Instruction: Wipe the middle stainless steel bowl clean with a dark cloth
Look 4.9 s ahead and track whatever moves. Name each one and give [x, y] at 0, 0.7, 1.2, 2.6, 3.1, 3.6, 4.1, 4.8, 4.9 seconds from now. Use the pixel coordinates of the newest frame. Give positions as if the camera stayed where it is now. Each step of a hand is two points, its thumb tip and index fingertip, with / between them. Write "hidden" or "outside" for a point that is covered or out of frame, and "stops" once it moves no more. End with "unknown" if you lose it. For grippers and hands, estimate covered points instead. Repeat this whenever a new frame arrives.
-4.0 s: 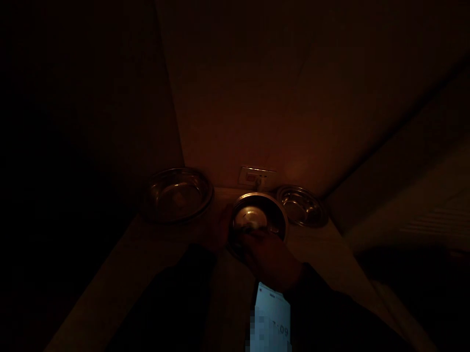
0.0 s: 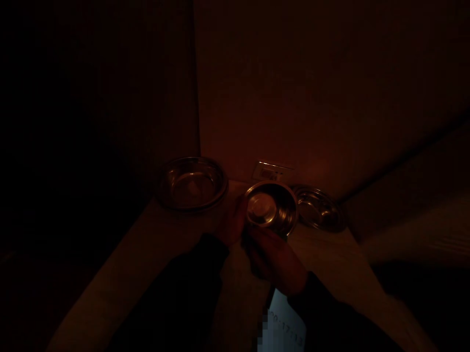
dark cloth: [253, 244] [256, 243] [268, 242] [263, 233] [265, 231] [251, 228] [265, 207] [253, 229] [253, 227]
left hand: [245, 195]/[255, 193] [238, 194]/[247, 196] [240, 195]/[250, 195] [241, 194]/[251, 201] stops
right hand: [251, 246]/[242, 231] [258, 248]/[246, 235] [265, 251]/[254, 240] [262, 245]/[254, 232] [260, 248]/[255, 236] [245, 236]/[239, 217] [259, 217]/[260, 201] [252, 240]/[245, 223] [251, 236]/[244, 217]

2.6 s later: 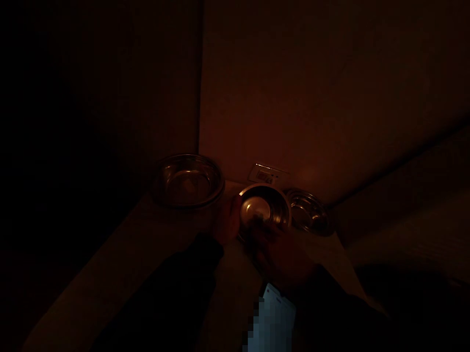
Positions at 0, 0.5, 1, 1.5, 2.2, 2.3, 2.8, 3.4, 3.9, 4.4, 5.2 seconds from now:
dark cloth: [257, 235] [258, 233] [245, 229] [260, 209] [248, 230] [247, 228] [254, 215] [258, 234] [245, 234] [246, 236] [284, 224]
left hand: [238, 195]/[247, 203] [238, 196]/[247, 203] [237, 195]/[244, 202] [237, 195]/[246, 200] [237, 196]/[244, 202] [237, 196]/[244, 202] [237, 196]/[245, 202] [238, 196]/[244, 203] [238, 196]/[245, 202] [241, 199]/[245, 194] [238, 197]/[244, 193]
right hand: [255, 246]/[248, 233] [254, 249]/[249, 236] [240, 236]/[235, 218] [254, 219]/[256, 203] [246, 241]/[240, 224] [245, 237]/[239, 218] [251, 225]/[248, 208] [251, 251]/[248, 238] [240, 246]/[236, 227] [242, 233]/[237, 219] [285, 221]/[282, 209]

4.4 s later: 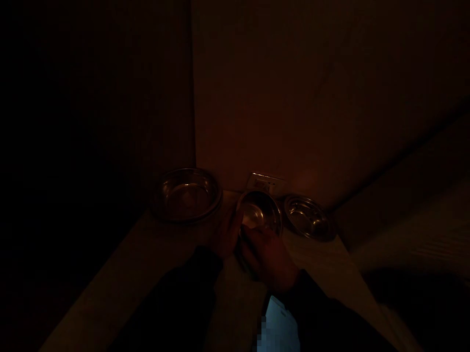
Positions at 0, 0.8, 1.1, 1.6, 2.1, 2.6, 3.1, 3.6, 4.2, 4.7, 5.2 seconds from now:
stainless steel bowl: [259, 219] [260, 224] [259, 225] [261, 224] [261, 224] [262, 225] [263, 227] [263, 228] stops
dark cloth: [247, 246] [284, 231] [277, 231] [291, 238] [264, 246] [257, 245] [254, 244] [254, 245] [248, 252] [254, 257] [251, 252]
right hand: [242, 243]/[237, 229] [285, 229]/[281, 216] [277, 238]/[269, 223] [287, 248]/[282, 239] [274, 258]/[267, 238] [268, 258]/[259, 244] [258, 262]/[252, 243] [264, 263]/[253, 238] [249, 264]/[239, 239] [262, 271]/[247, 253] [255, 270]/[245, 246]

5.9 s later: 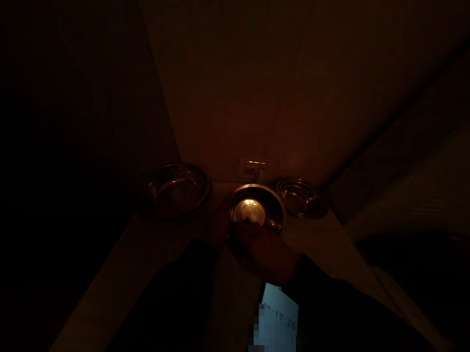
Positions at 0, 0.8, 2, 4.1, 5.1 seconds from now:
stainless steel bowl: [257, 215] [257, 216] [252, 214] hidden [248, 231]
dark cloth: [238, 239] [247, 240] [276, 208] [245, 219] [261, 195]
left hand: [227, 201]/[236, 200] [229, 199]/[240, 195] [226, 195]/[239, 189] unknown
right hand: [241, 253]/[232, 230] [247, 252]/[237, 231] [282, 223]/[279, 199] [251, 225]/[237, 213] [260, 206]/[251, 192]

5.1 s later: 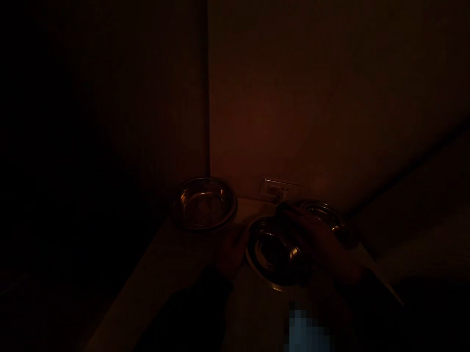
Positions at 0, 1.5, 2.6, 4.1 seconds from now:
dark cloth: [291, 216] [287, 220] [260, 223] [259, 224]
right hand: [290, 228]/[280, 213] [286, 227]/[271, 217] [264, 231]/[251, 211] [264, 232]/[252, 213]

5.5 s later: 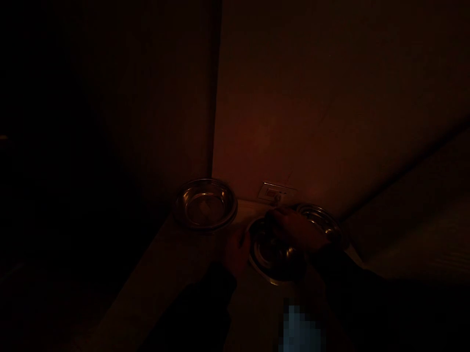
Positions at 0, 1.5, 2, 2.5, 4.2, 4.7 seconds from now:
dark cloth: [274, 222] [258, 224] [254, 226] [267, 222] [254, 226] [272, 222]
right hand: [274, 226]/[267, 216] [257, 226]/[247, 218] [255, 233]/[245, 224] [267, 224]/[263, 216] [254, 232]/[245, 221] [273, 223]/[269, 216]

